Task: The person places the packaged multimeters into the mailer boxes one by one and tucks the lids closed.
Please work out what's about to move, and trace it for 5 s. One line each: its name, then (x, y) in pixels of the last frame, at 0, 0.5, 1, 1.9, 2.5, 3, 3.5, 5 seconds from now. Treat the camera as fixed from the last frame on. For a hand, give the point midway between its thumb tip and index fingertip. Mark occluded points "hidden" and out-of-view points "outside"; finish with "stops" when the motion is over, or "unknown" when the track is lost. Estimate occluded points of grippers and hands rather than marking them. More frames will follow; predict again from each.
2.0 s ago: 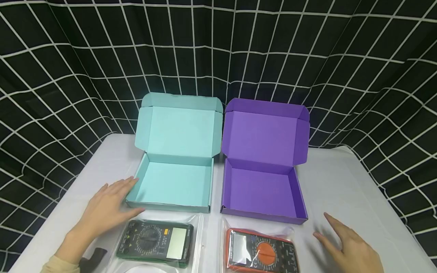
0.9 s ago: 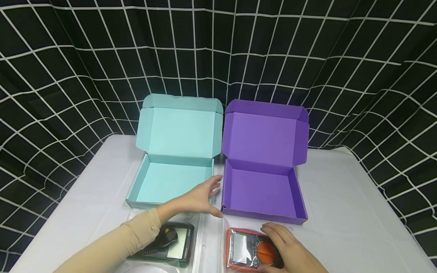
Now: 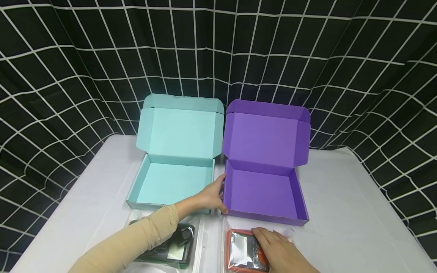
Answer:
red multimeter in plastic bag: (263, 253) (263, 254) (264, 252) (273, 250) (283, 230) (280, 218) (279, 207) (270, 181)
right hand: (254, 254) (253, 254) (254, 253) (264, 252) (278, 230) (276, 218) (276, 206) (267, 180)

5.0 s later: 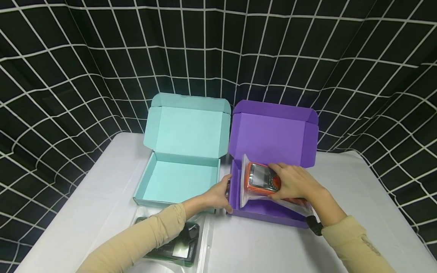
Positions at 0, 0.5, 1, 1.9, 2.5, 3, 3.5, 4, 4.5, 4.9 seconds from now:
red multimeter in plastic bag: (277, 183) (273, 185) (271, 186) (268, 189) stops
left hand: (237, 193) (237, 193) (237, 193) (237, 193) (237, 193) (239, 190) (240, 169) (243, 153) (243, 151) (238, 152)
right hand: (274, 181) (270, 183) (268, 185) (265, 192) (265, 192) (272, 175) (329, 159) (332, 157) (324, 155) (322, 159)

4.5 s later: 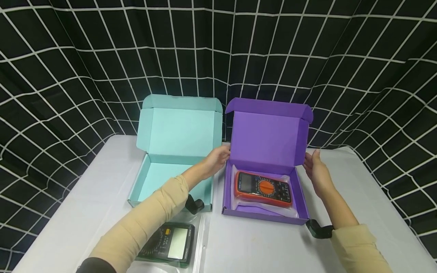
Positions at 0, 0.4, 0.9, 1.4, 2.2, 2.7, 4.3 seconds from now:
purple mailer box: (266, 165) (266, 165) (268, 170) (269, 178) (269, 179) (269, 181) (267, 190)
left hand: (236, 150) (231, 151) (231, 153) (231, 157) (229, 158) (227, 157) (230, 167)
right hand: (316, 152) (314, 155) (315, 164) (317, 172) (318, 175) (321, 173) (328, 186)

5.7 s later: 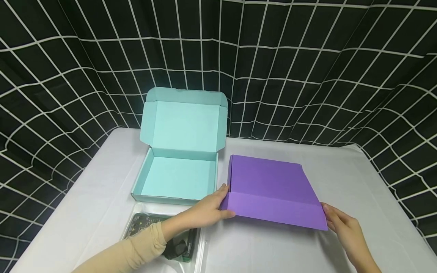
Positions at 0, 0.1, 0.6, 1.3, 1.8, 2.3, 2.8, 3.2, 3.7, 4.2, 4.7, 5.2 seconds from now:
left hand: (235, 198) (234, 200) (236, 205) (232, 206) (234, 208) (231, 216) (231, 194) (233, 196) (230, 198) (231, 200) (229, 197) (234, 197)
right hand: (326, 205) (328, 209) (328, 216) (326, 220) (325, 220) (321, 222) (319, 210) (311, 211) (310, 213) (311, 214) stops

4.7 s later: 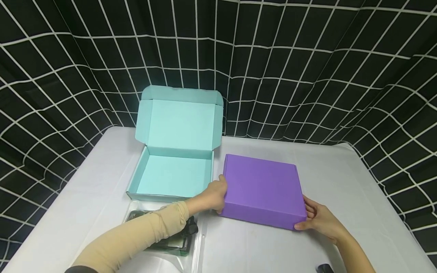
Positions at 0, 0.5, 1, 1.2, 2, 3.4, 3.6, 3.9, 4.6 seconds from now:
left hand: (225, 195) (229, 195) (230, 194) (233, 196) (179, 236) (176, 233) (175, 234) (175, 236) (170, 240)
right hand: (302, 211) (302, 212) (301, 208) (304, 200) (259, 183) (211, 182) stops

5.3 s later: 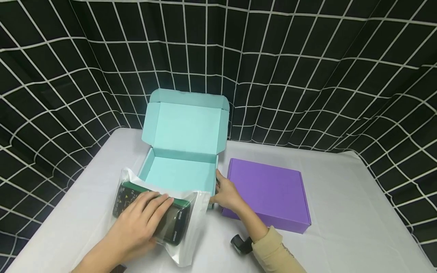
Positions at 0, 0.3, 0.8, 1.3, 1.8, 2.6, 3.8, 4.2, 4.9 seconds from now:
green multimeter in plastic bag: (151, 212) (152, 187) (164, 166) (169, 165) (174, 168) (177, 172) stops
left hand: (166, 212) (167, 188) (177, 165) (185, 165) (190, 171) (195, 177) (144, 117) (144, 123) (142, 134)
right hand: (215, 185) (214, 186) (215, 186) (215, 186) (215, 185) (214, 186) (237, 143) (234, 139) (232, 146)

